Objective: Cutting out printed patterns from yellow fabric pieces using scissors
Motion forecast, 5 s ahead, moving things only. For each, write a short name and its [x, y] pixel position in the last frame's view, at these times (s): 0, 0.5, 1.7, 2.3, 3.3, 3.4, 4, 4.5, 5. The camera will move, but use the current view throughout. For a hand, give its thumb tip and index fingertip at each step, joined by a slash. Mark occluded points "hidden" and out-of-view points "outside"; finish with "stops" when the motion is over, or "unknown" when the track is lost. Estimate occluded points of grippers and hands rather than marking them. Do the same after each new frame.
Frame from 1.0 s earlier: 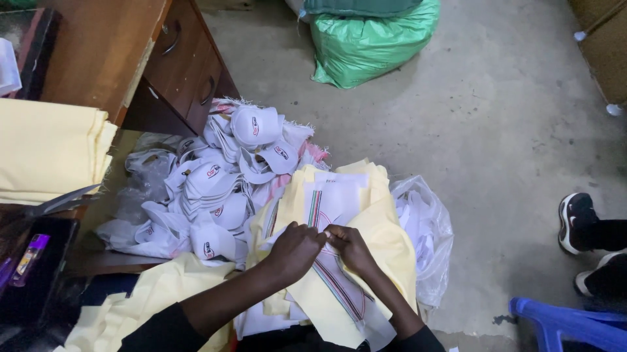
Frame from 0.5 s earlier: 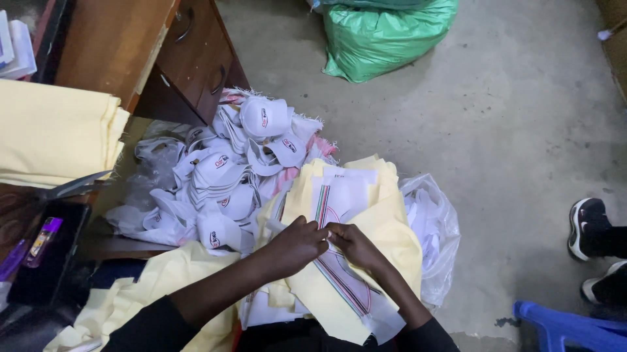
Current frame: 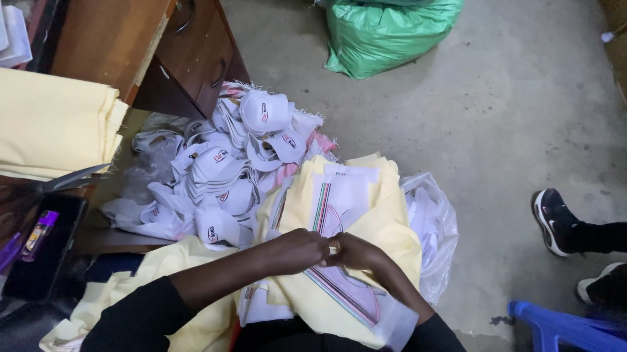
yellow fabric piece with striped pattern and white backing: [348, 284] [350, 281] [338, 274] [356, 282] [355, 294] [360, 290] [365, 277] [343, 277] [328, 245]
left hand: [311, 253]/[316, 259] [317, 278]/[308, 273] [288, 242]/[286, 238] [299, 281]/[295, 274] [299, 300]/[288, 297] [295, 313]/[285, 313] [296, 294]/[276, 295] [276, 257]/[262, 274] [294, 255]/[292, 257]
right hand: [322, 265]/[321, 260] [328, 272]/[320, 266] [330, 261]/[321, 250] [302, 271]/[298, 273] [298, 301]/[302, 302] [296, 308]/[297, 312] [310, 294]/[304, 286] [297, 243]/[294, 248] [333, 224]/[322, 211]

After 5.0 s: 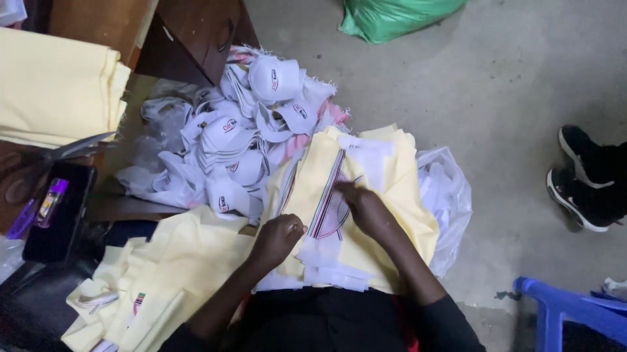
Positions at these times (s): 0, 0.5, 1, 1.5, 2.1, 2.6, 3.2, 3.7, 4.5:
yellow fabric piece with striped pattern and white backing: [338, 220] [349, 208] [339, 201] [353, 206] [348, 183] [346, 190] [340, 190] [330, 195] [337, 204]
left hand: [303, 229]/[301, 231] [332, 261]/[330, 234] [310, 203]/[318, 204] [334, 196]/[349, 180] [358, 220]/[367, 198] [349, 215]/[366, 185] [338, 230]/[349, 176] [291, 192]/[289, 180] [310, 206]/[315, 205]
right hand: [344, 199]/[333, 186] [342, 232]/[328, 225] [323, 232]/[333, 230] [342, 200]/[340, 204] [325, 204]/[323, 210] [361, 222]/[358, 229] [321, 193]/[319, 202] [337, 199]/[336, 211] [322, 215]/[321, 221]

